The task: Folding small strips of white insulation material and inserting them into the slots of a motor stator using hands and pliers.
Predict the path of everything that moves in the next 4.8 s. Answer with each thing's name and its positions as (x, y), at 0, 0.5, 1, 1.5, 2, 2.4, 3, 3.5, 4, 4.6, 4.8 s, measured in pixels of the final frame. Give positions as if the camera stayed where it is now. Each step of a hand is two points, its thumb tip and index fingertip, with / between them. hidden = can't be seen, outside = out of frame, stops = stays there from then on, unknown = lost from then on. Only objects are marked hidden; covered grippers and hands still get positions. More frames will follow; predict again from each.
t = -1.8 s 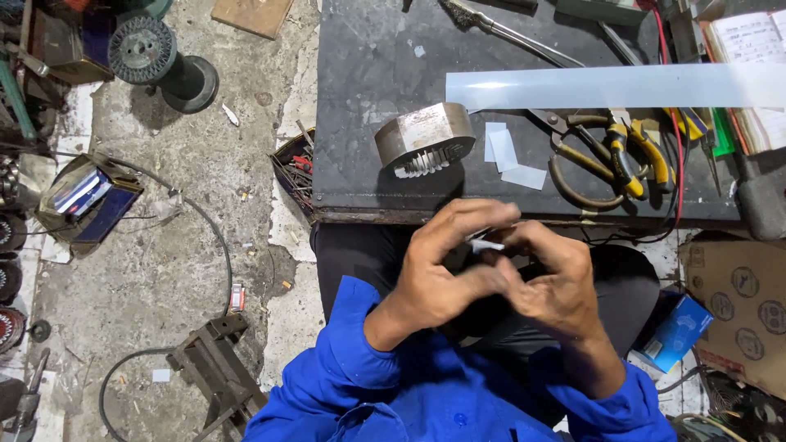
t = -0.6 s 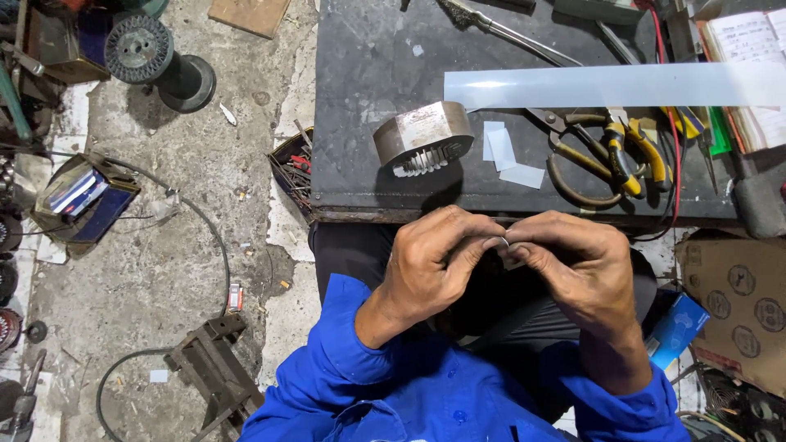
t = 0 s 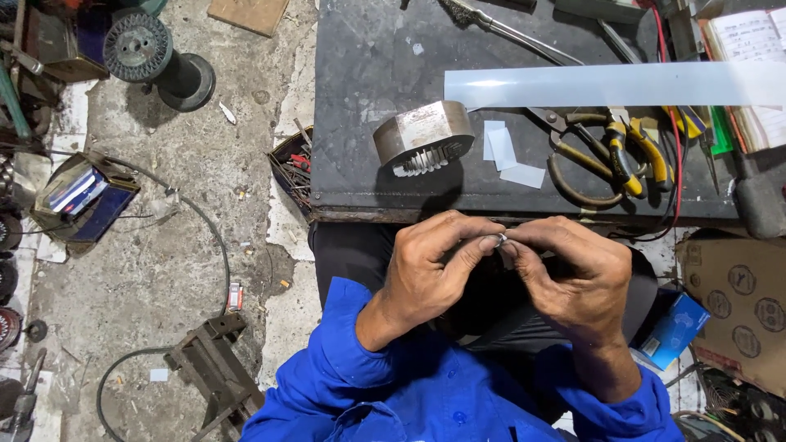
small white insulation piece: (500, 239) (493, 239) (492, 240) (483, 240) (475, 240) (434, 213) (436, 210) (453, 213) (453, 211) (449, 211) (455, 209)
yellow and black pliers: (626, 140) (626, 140) (626, 140) (626, 140) (626, 140) (619, 135) (680, 204) (544, 237) (530, 236) (518, 238) (521, 236)
left hand: (494, 233)/(504, 228) (489, 221)/(495, 220) (490, 220)/(494, 222) (496, 236)/(498, 238) (500, 245)/(499, 233) (453, 208)/(460, 209) (454, 209)/(464, 210) (468, 215)/(480, 214) (471, 215)/(479, 213) (468, 216)/(473, 209) (480, 220)/(484, 216)
right hand: (509, 236)/(503, 238) (505, 237)/(501, 231) (500, 238)/(500, 232) (501, 237)/(495, 247) (501, 237)/(501, 239) (605, 155)/(646, 124) (648, 202)/(656, 174) (561, 252)/(542, 201) (566, 254)/(533, 210) (559, 260)/(525, 221) (545, 246)/(527, 219)

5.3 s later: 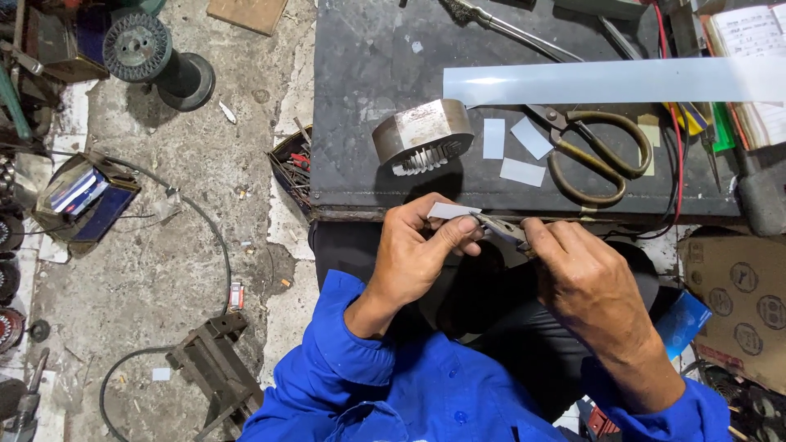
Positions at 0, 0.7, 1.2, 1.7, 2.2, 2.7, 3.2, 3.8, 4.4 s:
small white insulation piece: (453, 211) (457, 212) (468, 201) (454, 196) (466, 200) (494, 241) (485, 247) (437, 187) (440, 188)
yellow and black pliers: (518, 238) (515, 242) (515, 241) (491, 239) (544, 247) (553, 247) (551, 230) (511, 223) (510, 225)
left hand: (474, 218)/(470, 225) (473, 224)/(467, 231) (484, 217)/(477, 229) (464, 202)/(474, 205) (471, 210)/(473, 212) (496, 237)/(499, 231) (502, 256)/(495, 239) (455, 194)/(461, 196) (459, 197)/(464, 202)
right hand: (562, 259)/(528, 222) (545, 246)/(525, 227) (534, 254)/(516, 223) (489, 250)/(489, 226) (513, 238)/(524, 214) (510, 248)/(521, 227) (515, 239)/(522, 213) (525, 231)/(514, 193) (530, 236)/(515, 198)

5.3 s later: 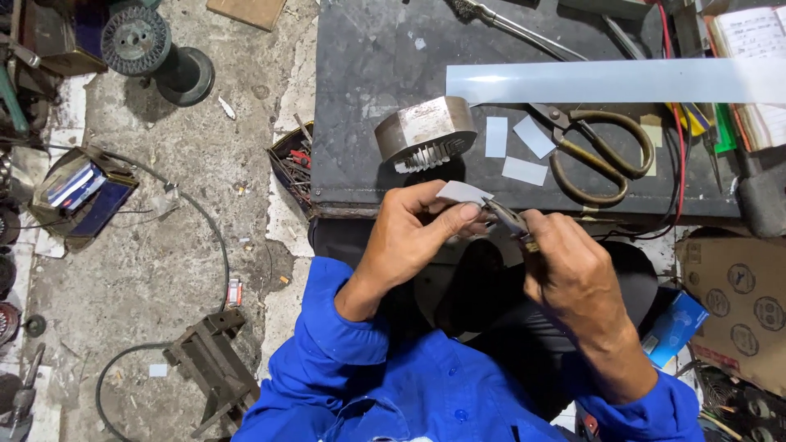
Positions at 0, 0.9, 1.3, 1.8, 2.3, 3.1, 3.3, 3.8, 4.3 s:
small white insulation piece: (463, 193) (463, 193) (455, 186) (448, 195) (453, 183) (485, 230) (499, 220) (493, 211) (487, 204)
yellow and black pliers: (518, 228) (505, 241) (492, 233) (486, 234) (593, 175) (623, 132) stops
left hand: (480, 206)/(476, 213) (480, 208)/(470, 223) (459, 188)/(473, 202) (461, 198)/(476, 192) (454, 190)/(476, 193) (503, 230)/(493, 214) (490, 217)/(486, 212) (496, 216)/(490, 192) (483, 221)/(469, 195)
right hand: (532, 240)/(521, 212) (513, 253)/(508, 230) (491, 245)/(497, 225) (473, 246)/(480, 229) (561, 182)/(591, 161) (528, 224)/(505, 223) (517, 217)/(507, 219) (492, 218)/(487, 203) (478, 221)/(472, 209)

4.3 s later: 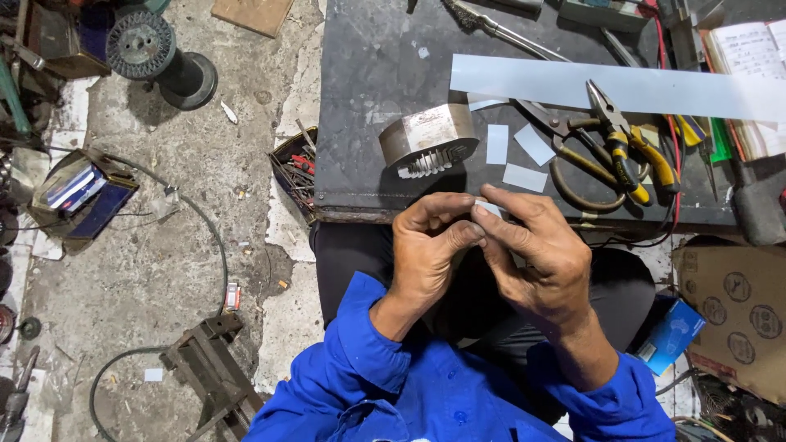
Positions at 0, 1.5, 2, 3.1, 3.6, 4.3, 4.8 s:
small white insulation piece: (489, 209) (490, 233) (487, 236) (489, 241) (488, 229) (484, 235) (474, 235)
left hand: (484, 225)/(471, 200) (489, 241)/(485, 223) (489, 246)/(478, 220) (489, 241)/(475, 231) (490, 234)/(480, 212) (487, 237)/(478, 223) (481, 249)/(469, 223)
right hand: (480, 225)/(474, 213) (501, 246)/(489, 247) (491, 242)/(487, 219) (491, 245)/(485, 229) (495, 237)/(498, 220) (484, 241)/(486, 231) (480, 240)/(483, 230)

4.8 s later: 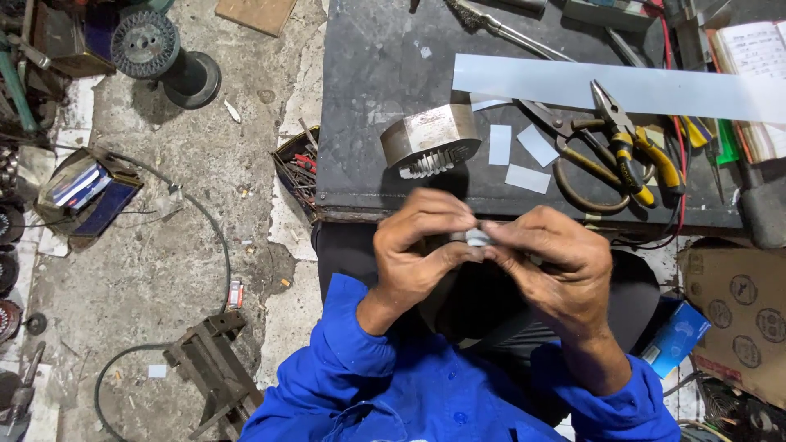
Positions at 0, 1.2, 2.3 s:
metal motor stator: (431, 140) (457, 119) (453, 116)
left hand: (483, 251)/(471, 225) (479, 113)/(459, 93) (473, 107)/(455, 90)
right hand: (482, 242)/(486, 232) (482, 161)/(478, 156) (475, 154)/(478, 151)

